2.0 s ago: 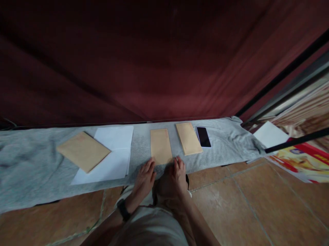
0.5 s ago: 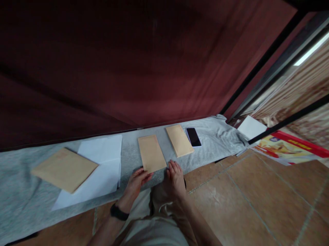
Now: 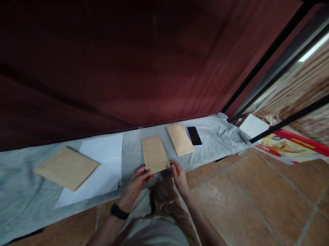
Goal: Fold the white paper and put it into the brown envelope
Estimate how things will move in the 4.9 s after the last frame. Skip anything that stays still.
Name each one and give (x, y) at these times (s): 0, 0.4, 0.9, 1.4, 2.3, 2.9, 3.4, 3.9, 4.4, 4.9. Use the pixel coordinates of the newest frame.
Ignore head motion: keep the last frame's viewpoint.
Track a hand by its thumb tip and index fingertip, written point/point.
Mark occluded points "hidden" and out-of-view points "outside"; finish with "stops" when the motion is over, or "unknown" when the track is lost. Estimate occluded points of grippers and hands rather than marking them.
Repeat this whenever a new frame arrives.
brown envelope: (155, 154) (155, 149) (154, 146) (157, 147) (158, 146) (169, 141) (181, 138) stops
left hand: (153, 172)/(152, 168) (154, 170)/(153, 166) (153, 167)/(152, 163) (154, 166)/(153, 160) (153, 167)/(148, 152) (168, 160)/(165, 151) (183, 151)/(178, 146) (181, 153)/(176, 145) (178, 153)/(175, 144) (176, 154)/(176, 144)
right hand: (173, 167)/(170, 162) (169, 164)/(167, 162) (167, 162)/(168, 161) (167, 163)/(169, 161) (166, 162)/(168, 161) (182, 153)/(182, 150) (196, 146)/(194, 146) (195, 149)/(193, 148) stops

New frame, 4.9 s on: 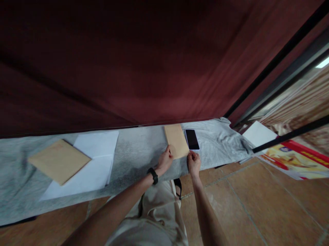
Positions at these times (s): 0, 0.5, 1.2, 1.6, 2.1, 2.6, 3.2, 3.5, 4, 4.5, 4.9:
white paper sheet: (96, 157) (96, 157) (96, 157) (92, 160) (114, 162) (140, 159) (142, 156) stops
left hand: (171, 157)/(172, 147) (174, 161)/(177, 158) (113, 177)/(106, 169) (101, 191)/(102, 179) (129, 186)/(135, 177) (138, 183)/(139, 175) (137, 168)/(139, 159) (140, 160)/(142, 151) (151, 153)/(150, 144) (141, 142)/(137, 135) (138, 144)/(135, 137)
right hand: (190, 154)/(188, 152) (190, 154)/(189, 152) (169, 171)/(169, 161) (150, 178)/(152, 165) (154, 170)/(153, 165) (157, 163)/(155, 160) (161, 159)/(161, 153) (160, 157)/(160, 151) (159, 164)/(158, 156) (156, 167)/(160, 156) (159, 180)/(164, 166)

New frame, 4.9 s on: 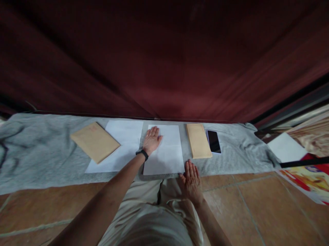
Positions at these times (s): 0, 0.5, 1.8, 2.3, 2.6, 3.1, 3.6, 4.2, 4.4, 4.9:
white paper sheet: (164, 147) (164, 147) (164, 147) (164, 147) (164, 147) (164, 153) (165, 159) (165, 155) (166, 149) (164, 154)
left hand: (161, 136)/(159, 129) (168, 164)/(171, 154) (157, 154)/(153, 143) (156, 175)/(157, 161) (152, 176)/(157, 165) (148, 178)/(157, 175) (141, 173)/(149, 166) (145, 163)/(150, 162) (147, 158)/(149, 158) (149, 171)/(152, 167)
right hand: (180, 176)/(186, 163) (172, 163)/(172, 153) (170, 151)/(175, 142) (177, 166)/(178, 156) (177, 175)/(178, 163) (185, 175)/(181, 165) (188, 174)/(182, 170) (184, 166)/(180, 162) (183, 159)/(182, 160) (178, 166)/(177, 164)

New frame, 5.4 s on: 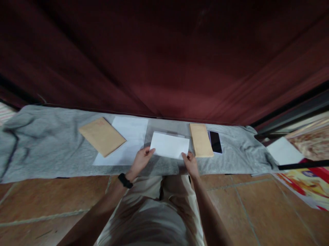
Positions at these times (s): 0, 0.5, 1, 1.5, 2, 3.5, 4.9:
left hand: (155, 150)/(153, 155) (154, 147)/(152, 152) (154, 145)/(151, 146) (154, 143)/(151, 143) (155, 143)/(152, 142) (165, 148)/(167, 138) (171, 145)/(172, 138)
right hand: (183, 153)/(182, 155) (184, 151)/(182, 154) (183, 149)/(184, 152) (183, 147)/(186, 149) (179, 146)/(182, 141) (166, 143)/(166, 138) (174, 147)/(176, 139)

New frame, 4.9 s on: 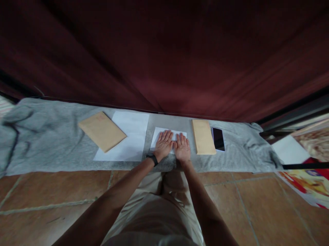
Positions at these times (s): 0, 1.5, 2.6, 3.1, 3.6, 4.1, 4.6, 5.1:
left hand: (172, 142)/(173, 134) (168, 142)/(167, 133) (169, 142)/(170, 134) (167, 138)/(166, 130) (161, 141)/(158, 131) (160, 142)/(157, 133) (156, 146)/(155, 141) (160, 146)/(157, 142)
right hand: (175, 143)/(177, 135) (174, 142)/(176, 135) (173, 145)/(174, 137) (173, 145)/(174, 137) (173, 145)/(175, 137) (180, 152)/(184, 144) (171, 160)/(173, 151) (172, 160)/(175, 150)

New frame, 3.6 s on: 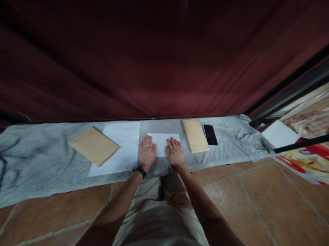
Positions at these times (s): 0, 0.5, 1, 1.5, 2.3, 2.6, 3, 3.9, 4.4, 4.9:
left hand: (155, 146)/(151, 137) (154, 147)/(150, 139) (150, 152)/(148, 147) (153, 151)/(150, 148) (154, 153)/(150, 145) (150, 152)/(147, 143) (151, 148)/(150, 142) (168, 160)/(168, 150) (168, 166)/(167, 156) (165, 166)/(167, 158)
right hand: (167, 148)/(168, 140) (174, 154)/(177, 145) (167, 164)/(167, 155) (167, 163)/(168, 153) (171, 153)/(169, 154) (174, 156)/(170, 155) (167, 157)/(166, 149) (170, 153)/(166, 147) (162, 148)/(160, 142) (164, 150)/(161, 144)

